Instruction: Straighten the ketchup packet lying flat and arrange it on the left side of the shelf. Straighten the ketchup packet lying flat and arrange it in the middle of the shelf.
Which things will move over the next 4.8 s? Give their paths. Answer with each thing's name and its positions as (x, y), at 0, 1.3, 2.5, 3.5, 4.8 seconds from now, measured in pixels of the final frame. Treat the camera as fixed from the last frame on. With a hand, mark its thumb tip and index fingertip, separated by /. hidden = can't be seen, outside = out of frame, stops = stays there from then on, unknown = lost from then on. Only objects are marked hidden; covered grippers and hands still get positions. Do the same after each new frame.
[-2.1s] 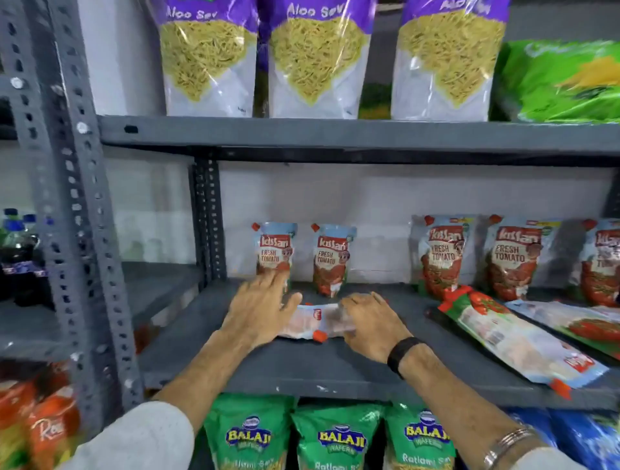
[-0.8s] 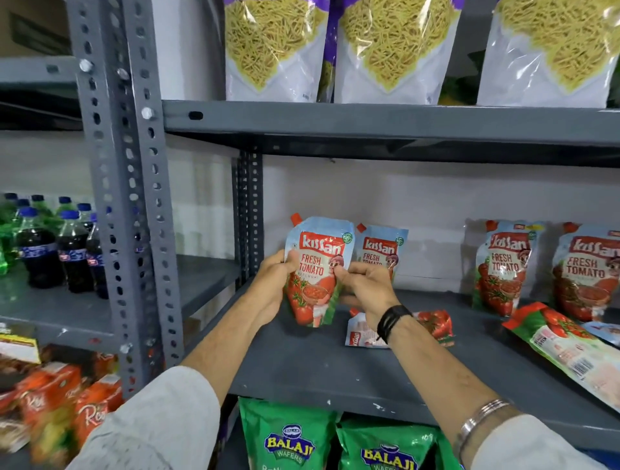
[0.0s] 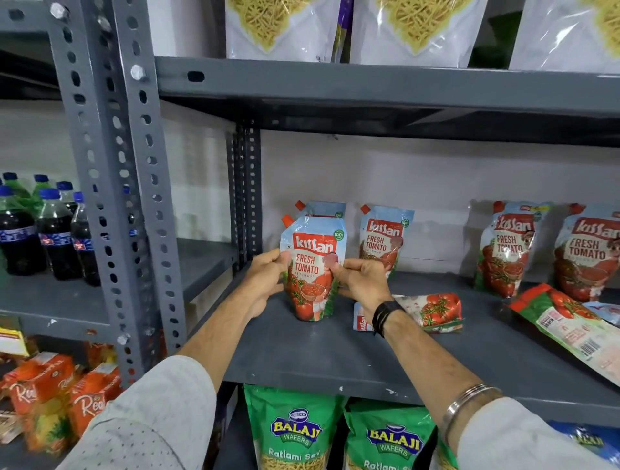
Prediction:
small Kissan ketchup pouch: (412, 313) (402, 274) (399, 278) stops
large Kissan ketchup pouch: (573, 331) (573, 331) (573, 331) (561, 344) (547, 273)
left hand: (287, 257)/(298, 255) (378, 294)/(378, 290) (365, 283)/(377, 281) (563, 372)/(604, 355) (531, 265)/(551, 269)
right hand: (330, 263)/(327, 268) (431, 243)/(428, 248) (431, 265)/(427, 262) outside outside/(614, 253)

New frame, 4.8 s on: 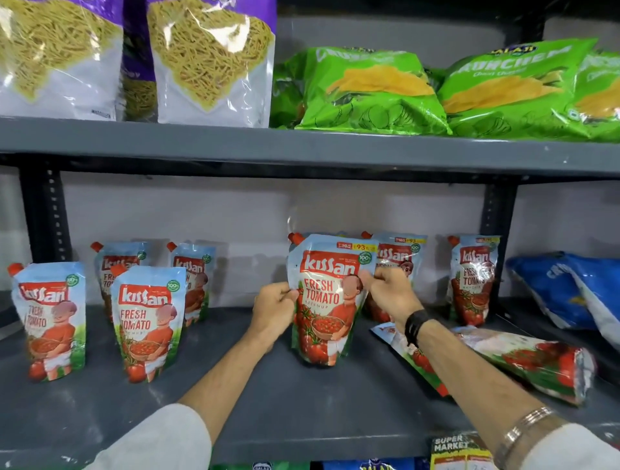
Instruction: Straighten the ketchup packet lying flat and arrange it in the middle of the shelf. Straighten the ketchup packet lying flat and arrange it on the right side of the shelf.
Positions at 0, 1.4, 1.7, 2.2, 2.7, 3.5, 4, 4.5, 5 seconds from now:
large Kissan ketchup pouch: (417, 357) (454, 356) (441, 339) (443, 295) (428, 285) (426, 303) stops
large Kissan ketchup pouch: (528, 359) (528, 359) (528, 359) (528, 359) (528, 359) (528, 359) (528, 359) (558, 353) (554, 317)
left hand: (294, 293)/(308, 295) (384, 372)/(389, 379) (400, 351)/(409, 358) (399, 289)/(414, 297) (385, 271)/(392, 280) (381, 295)/(392, 302) (398, 311)/(401, 328) (477, 358)/(492, 367) (509, 316)/(520, 317)
right hand: (360, 270)/(352, 276) (392, 330)/(389, 327) (418, 300)/(420, 302) (483, 260)/(472, 271) (476, 265)/(464, 265) (469, 282)/(461, 283) (472, 336)/(469, 323) (494, 322)/(487, 323) (570, 278)/(573, 301)

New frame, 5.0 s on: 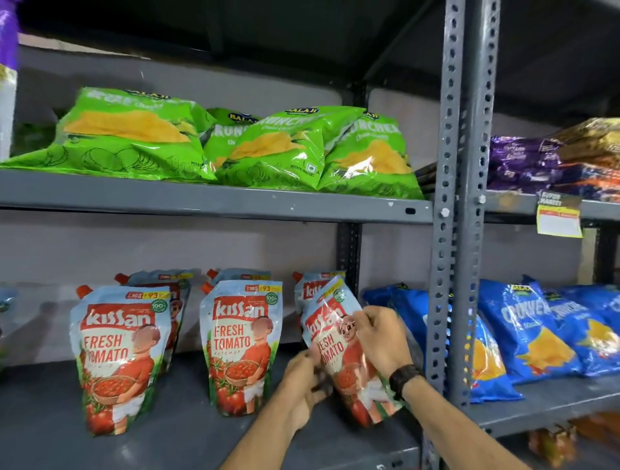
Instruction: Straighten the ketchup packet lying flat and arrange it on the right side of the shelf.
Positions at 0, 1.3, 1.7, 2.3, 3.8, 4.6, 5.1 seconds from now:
large Kissan ketchup pouch: (118, 357) (118, 357) (118, 357) (118, 357) (118, 352) (134, 351) (127, 351)
large Kissan ketchup pouch: (347, 351) (336, 336) (335, 334) (335, 334) (341, 334) stops
left hand: (320, 351)/(331, 351) (315, 321)/(311, 317) (318, 335)/(316, 332) (325, 371)/(309, 353) (94, 406)/(60, 374) (106, 423)/(104, 386) outside
right hand: (359, 312)/(358, 334) (365, 319)/(354, 320) (361, 324)/(356, 326) (354, 361)/(363, 349) (118, 419)/(170, 371) (127, 414)/(148, 385) (34, 408)/(57, 422)

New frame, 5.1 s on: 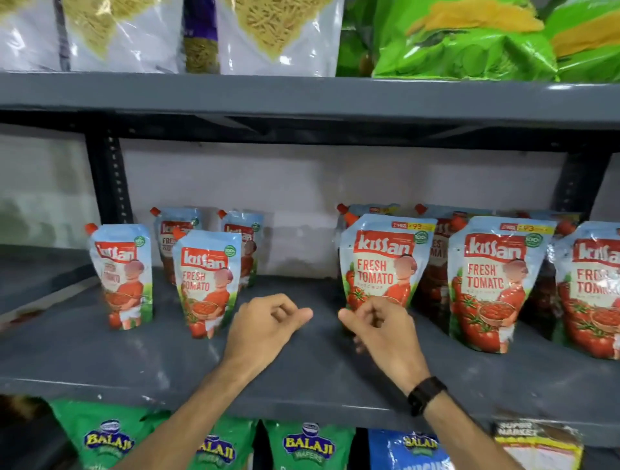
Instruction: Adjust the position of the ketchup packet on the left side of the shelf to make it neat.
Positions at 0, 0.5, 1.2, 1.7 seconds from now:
small Kissan ketchup pouch: (206, 282) (210, 281) (208, 278) (185, 274)
left hand: (310, 313)/(296, 324) (201, 334)/(180, 294) (198, 325)/(193, 298) (105, 314)/(89, 308)
right hand: (342, 312)/(360, 327) (206, 329)/(231, 300) (208, 318)/(224, 298) (128, 322)/(154, 315)

